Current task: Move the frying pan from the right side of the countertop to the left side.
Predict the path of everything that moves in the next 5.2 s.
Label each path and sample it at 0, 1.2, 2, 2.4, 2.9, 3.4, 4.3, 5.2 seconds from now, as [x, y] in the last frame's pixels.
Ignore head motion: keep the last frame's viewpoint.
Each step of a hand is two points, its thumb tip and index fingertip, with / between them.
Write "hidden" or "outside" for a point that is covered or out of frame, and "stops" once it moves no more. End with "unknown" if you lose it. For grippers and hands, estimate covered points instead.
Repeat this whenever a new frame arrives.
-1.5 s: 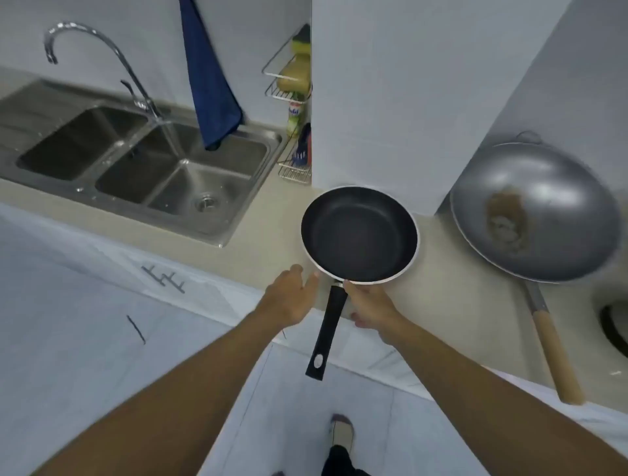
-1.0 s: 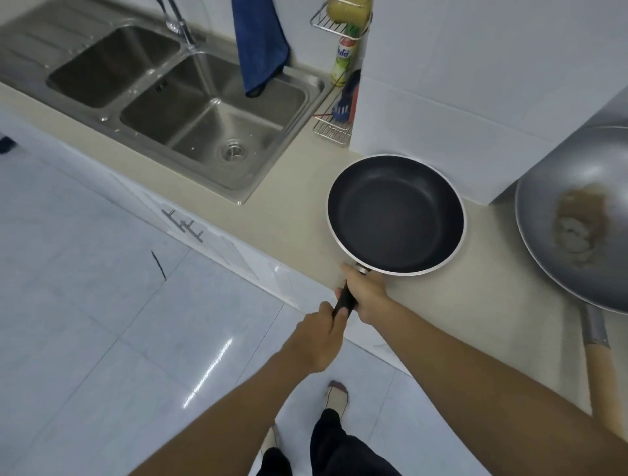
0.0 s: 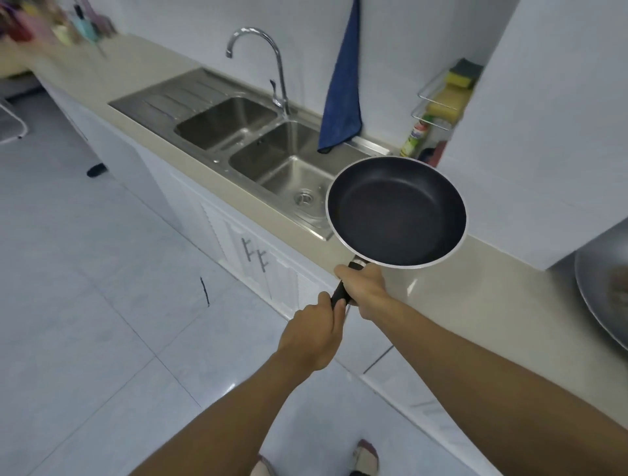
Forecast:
black frying pan: [396, 212] [107, 80] [46, 40] [58, 23] [49, 14] [56, 8] [76, 14] [87, 15]
left hand: [343, 300]/[332, 316] [92, 152]/[95, 172] [30, 96]/[33, 112] [44, 68]/[48, 83] [35, 54]/[38, 66] [39, 41]/[41, 54] [60, 41]/[58, 50] [67, 44]/[66, 51]
right hand: [337, 273]/[343, 276] [100, 145]/[107, 148] [43, 95]/[50, 97] [54, 71]/[59, 72] [46, 56]/[50, 59] [53, 46]/[57, 48] [72, 47]/[74, 49] [82, 46]/[81, 49]

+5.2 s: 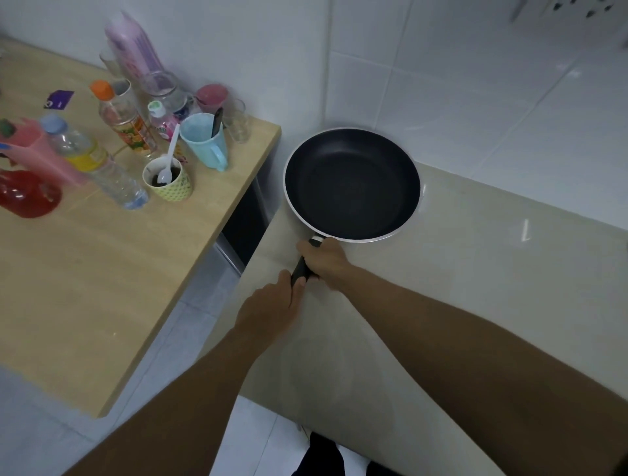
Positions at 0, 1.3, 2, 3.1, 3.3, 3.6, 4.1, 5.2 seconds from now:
left hand: [301, 278]/[290, 292] [547, 297]/[517, 254] outside unknown
right hand: [300, 246]/[303, 255] outside/[608, 309] unknown

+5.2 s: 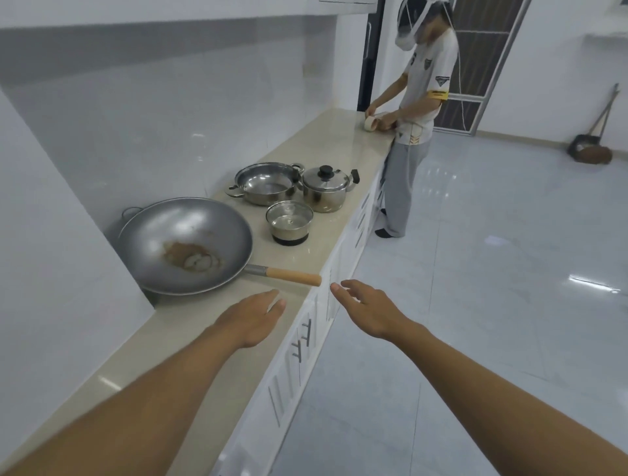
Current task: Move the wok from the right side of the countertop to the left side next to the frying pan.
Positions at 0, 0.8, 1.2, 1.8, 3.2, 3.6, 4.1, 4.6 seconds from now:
steel wok with wooden handle: [185, 245] [185, 245] [195, 240] [203, 232] [174, 311] outside hidden hidden
left hand: [283, 299]/[278, 289] [250, 280]/[241, 285] [266, 283]/[271, 296] [259, 286]/[267, 305] [310, 450]/[324, 473] outside unknown
right hand: [335, 283]/[341, 281] [268, 247]/[272, 251] [243, 266]/[256, 277] [228, 287]/[231, 293] [243, 421]/[242, 425] outside unknown

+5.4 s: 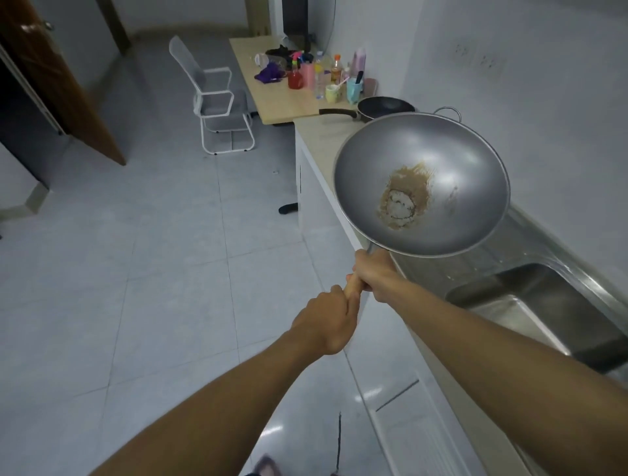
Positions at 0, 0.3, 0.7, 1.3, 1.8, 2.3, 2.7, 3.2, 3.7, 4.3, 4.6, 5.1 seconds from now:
steel wok with wooden handle: [422, 184] [413, 164] [415, 151] [411, 154] [420, 170] [429, 170] [430, 175] [432, 190] [432, 199] [429, 196] [425, 183] [426, 167]
left hand: [360, 287]/[346, 311] [336, 225]/[327, 248] [321, 175]/[314, 191] [331, 142]/[323, 154] [326, 133]/[318, 143] [336, 125]/[327, 132] [336, 118]/[330, 120] [354, 98]/[355, 99] [366, 92]/[369, 92] [365, 91]/[370, 88] [366, 86]/[370, 85] [375, 95]/[382, 99]
right hand: [362, 256]/[359, 259] [347, 212]/[344, 217] [337, 174]/[334, 180] [344, 150]/[341, 151] [342, 144]/[339, 148] [351, 138]/[348, 137] [351, 126]/[348, 127] [369, 111]/[366, 117] [377, 114]/[388, 111] [379, 108]/[390, 106] [380, 107]/[394, 108] [384, 96]/[395, 109]

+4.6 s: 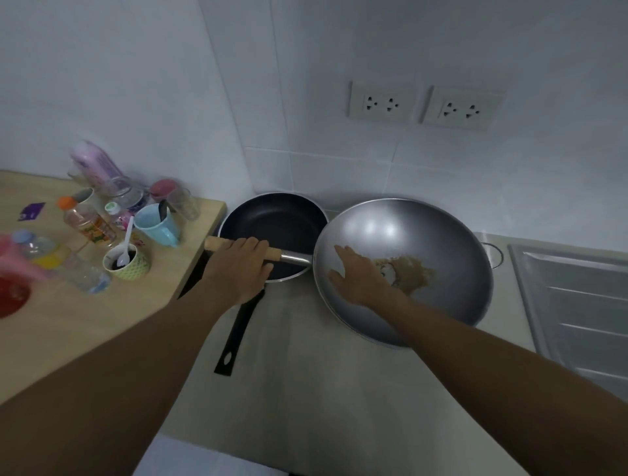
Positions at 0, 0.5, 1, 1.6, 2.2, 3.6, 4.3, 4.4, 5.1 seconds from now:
left hand: [271, 260]/[267, 246] [380, 302]/[365, 280] [530, 438]/[502, 379] outside unknown
right hand: [329, 270]/[339, 246] [419, 300]/[415, 284] outside/[613, 435] outside unknown

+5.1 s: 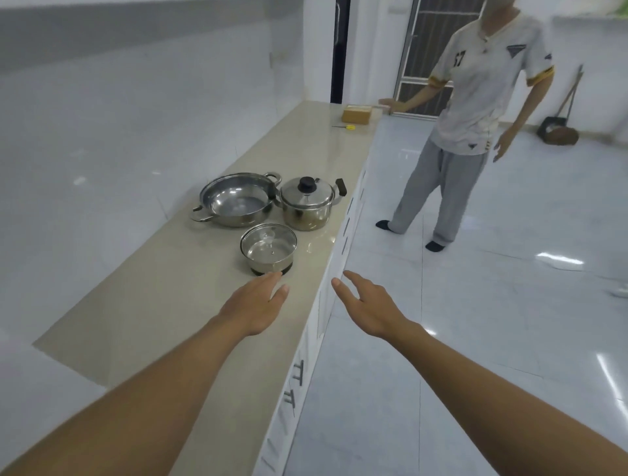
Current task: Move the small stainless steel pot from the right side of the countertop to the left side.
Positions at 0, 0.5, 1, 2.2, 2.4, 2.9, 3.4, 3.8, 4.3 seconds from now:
small stainless steel pot with glass lid: [269, 248] [269, 248] [268, 248] outside outside hidden hidden hidden hidden
left hand: [285, 285]/[282, 272] [257, 244]/[256, 243] [254, 242]/[248, 234] outside outside unknown
right hand: [336, 280]/[345, 269] [295, 236]/[300, 231] [274, 231]/[271, 223] outside/[40, 455] outside unknown

